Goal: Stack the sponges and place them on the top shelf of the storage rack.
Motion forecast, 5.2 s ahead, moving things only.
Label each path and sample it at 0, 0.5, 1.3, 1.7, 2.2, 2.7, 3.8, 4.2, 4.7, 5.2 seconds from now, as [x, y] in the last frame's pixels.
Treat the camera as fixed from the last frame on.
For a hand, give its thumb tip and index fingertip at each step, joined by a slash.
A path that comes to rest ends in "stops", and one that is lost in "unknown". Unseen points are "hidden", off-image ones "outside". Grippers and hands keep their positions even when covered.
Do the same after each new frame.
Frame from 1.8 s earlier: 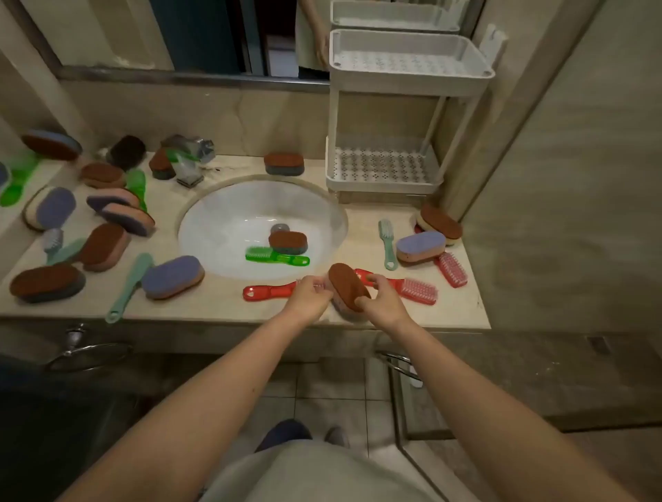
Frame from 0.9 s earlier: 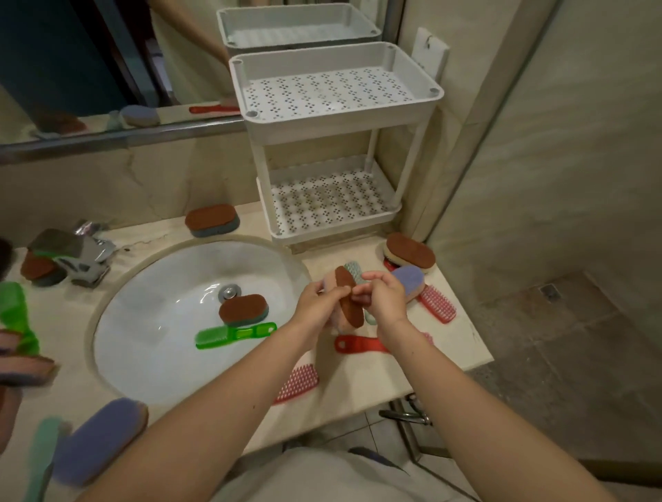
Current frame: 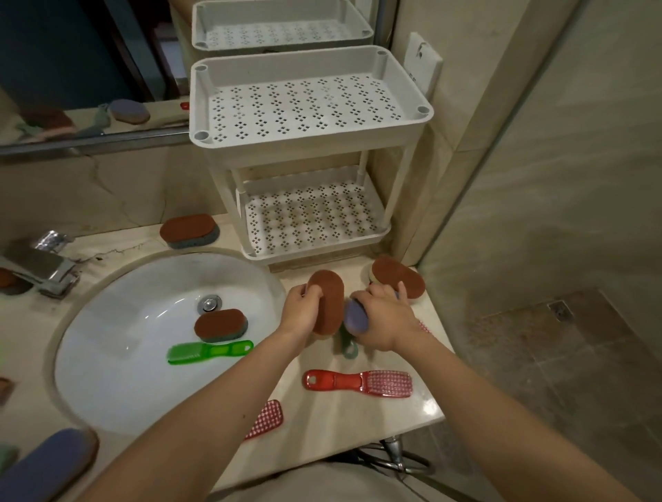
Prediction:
brown-topped pink sponge: [326, 301] [304, 234] [264, 91] [240, 64] [242, 92] [233, 86] [230, 94] stops
pink sponge with purple and brown faces: [360, 315] [352, 241] [331, 83] [293, 82] [292, 99] [275, 82] [281, 90] stops
brown-topped yellow sponge: [397, 277] [397, 277] [397, 277] [397, 277] [397, 277] [397, 277] [397, 277] [390, 274] [385, 276] [313, 293]
left hand: [315, 287]/[320, 290] [286, 215]/[284, 200] [233, 61]/[248, 64] [279, 101]/[189, 1] [271, 106]/[210, 47] [253, 105]/[238, 60] [364, 207]/[383, 189] [375, 275]/[377, 263] [376, 282]/[366, 274] [305, 288]/[309, 288]
right hand: [351, 328]/[352, 297] [366, 211]/[337, 220] [322, 35]/[308, 61] [290, 50]/[289, 63] [299, 68]/[297, 40] [266, 97]/[276, 64] [409, 192]/[401, 174] [405, 279]/[400, 261] [382, 290]/[398, 258] [318, 288]/[315, 270]

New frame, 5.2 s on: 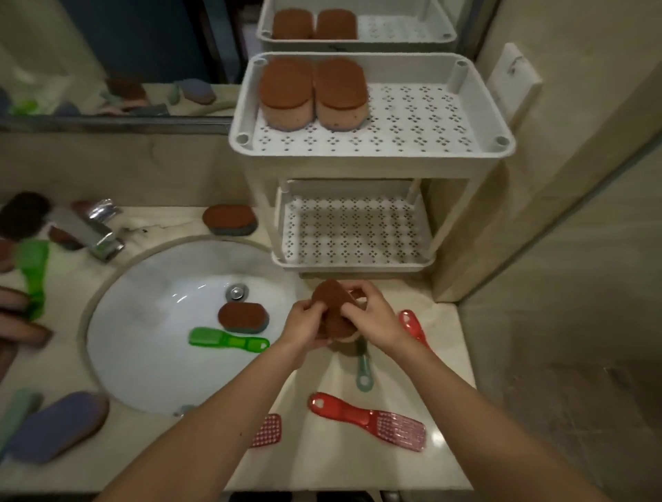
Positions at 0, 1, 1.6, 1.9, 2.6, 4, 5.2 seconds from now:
brown-topped yellow sponge: [335, 309] [192, 304] [200, 298] [208, 304] [280, 300] [398, 66] [390, 88]
brown-topped blue sponge: [243, 317] [228, 314] [236, 299] [242, 305] [340, 290] [442, 80] [445, 91]
left hand: [326, 306]/[331, 306] [193, 295]/[191, 296] [199, 288]/[189, 280] [207, 295]/[194, 281] [286, 318]/[262, 247] [424, 89]/[387, 52] [381, 86]/[381, 76]
right hand: [339, 310]/[340, 288] [226, 325]/[236, 297] [235, 294]/[241, 289] [239, 295]/[245, 294] [337, 342]/[348, 270] [433, 91]/[446, 68] [418, 115]/[404, 76]

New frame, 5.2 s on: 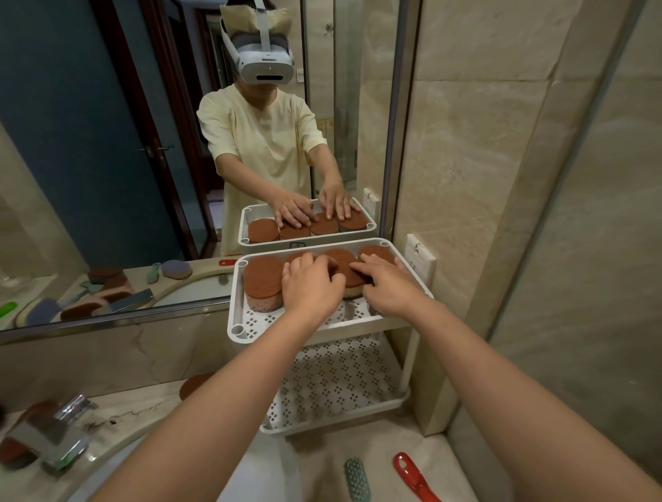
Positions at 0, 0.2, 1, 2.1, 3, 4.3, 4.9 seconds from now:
pink sponge with purple and brown faces: outside outside outside outside outside outside [146, 350]
pink sponge with purple and brown faces: outside outside outside outside outside [28, 480] [203, 329]
left hand: [337, 271]/[334, 262] [339, 271]/[332, 256] [191, 406]/[196, 378] outside outside outside [107, 334]/[141, 319]
right hand: [366, 285]/[350, 259] [360, 286]/[347, 255] [250, 391]/[225, 362] outside outside outside/[9, 493] [174, 335]/[167, 340]

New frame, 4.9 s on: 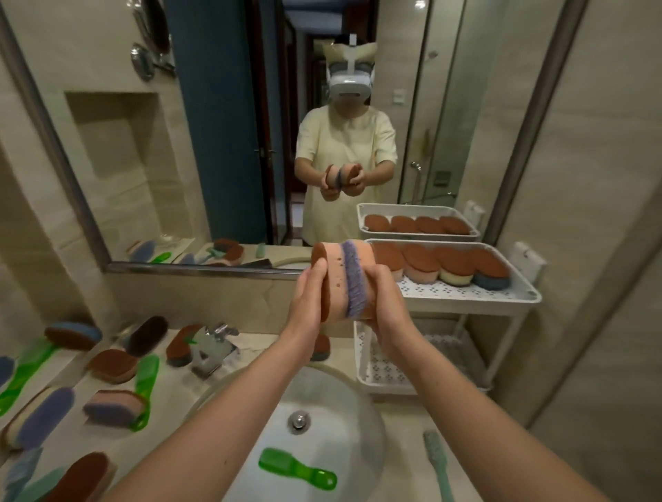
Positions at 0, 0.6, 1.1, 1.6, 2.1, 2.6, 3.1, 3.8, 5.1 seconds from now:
pink sponge with purple and brown faces: [331, 281] [433, 245] [427, 279] [415, 284] stops
pink sponge with purple and brown faces: [359, 278] [464, 251] [464, 283] [483, 289] stops
brown-topped blue sponge: [321, 347] [321, 347] [321, 347] [321, 347] [321, 347] [310, 340] [312, 350] [296, 352] [35, 494]
left hand: [324, 260]/[332, 259] [430, 258]/[421, 217] [434, 285]/[440, 264] [426, 279]/[436, 261] [307, 321]/[319, 306] [286, 339]/[291, 326] [292, 344]/[292, 336] [283, 346]/[281, 330] [47, 482]/[22, 485]
right hand: [364, 270]/[344, 278] [475, 272]/[476, 240] [474, 287]/[462, 278] [461, 284]/[448, 270] [338, 320]/[325, 299] [316, 340]/[318, 325] [317, 350]/[321, 336] [300, 351]/[302, 335] [95, 462]/[87, 467]

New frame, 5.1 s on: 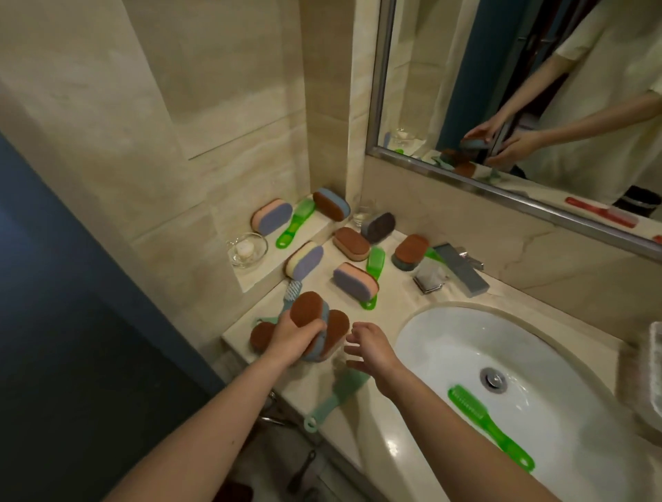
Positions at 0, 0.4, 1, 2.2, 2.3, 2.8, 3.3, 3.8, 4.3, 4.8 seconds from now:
brown-topped blue sponge: [309, 323] [304, 313] [366, 280] outside outside outside outside outside stops
brown-topped pink sponge: [332, 334] [330, 334] [393, 300] outside outside outside outside outside hidden hidden
left hand: [324, 323]/[302, 311] [316, 307]/[303, 304] [367, 274]/[378, 280] outside outside outside outside outside [423, 313]/[417, 303] [293, 340]/[281, 327]
right hand: [356, 328]/[348, 327] [339, 330]/[344, 329] [379, 308]/[401, 291] outside outside outside outside outside [480, 299]/[472, 275] [322, 328]/[312, 313]

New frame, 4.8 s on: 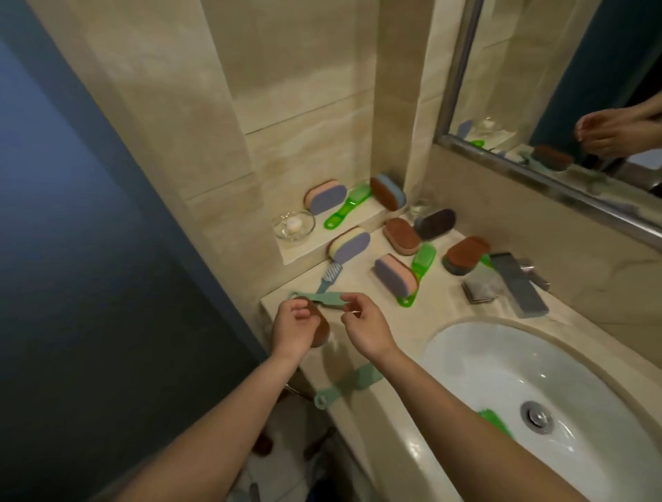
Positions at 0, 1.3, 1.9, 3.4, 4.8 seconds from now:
brown-topped blue sponge: [313, 328] [374, 268] [396, 242] hidden hidden
pink sponge with purple and brown faces: [396, 276] [395, 278] [420, 248] hidden hidden
left hand: [317, 319]/[308, 304] [382, 251]/[377, 264] [403, 225]/[409, 235] unknown
right hand: [346, 314]/[339, 298] [403, 270]/[403, 268] [426, 251]/[427, 246] unknown

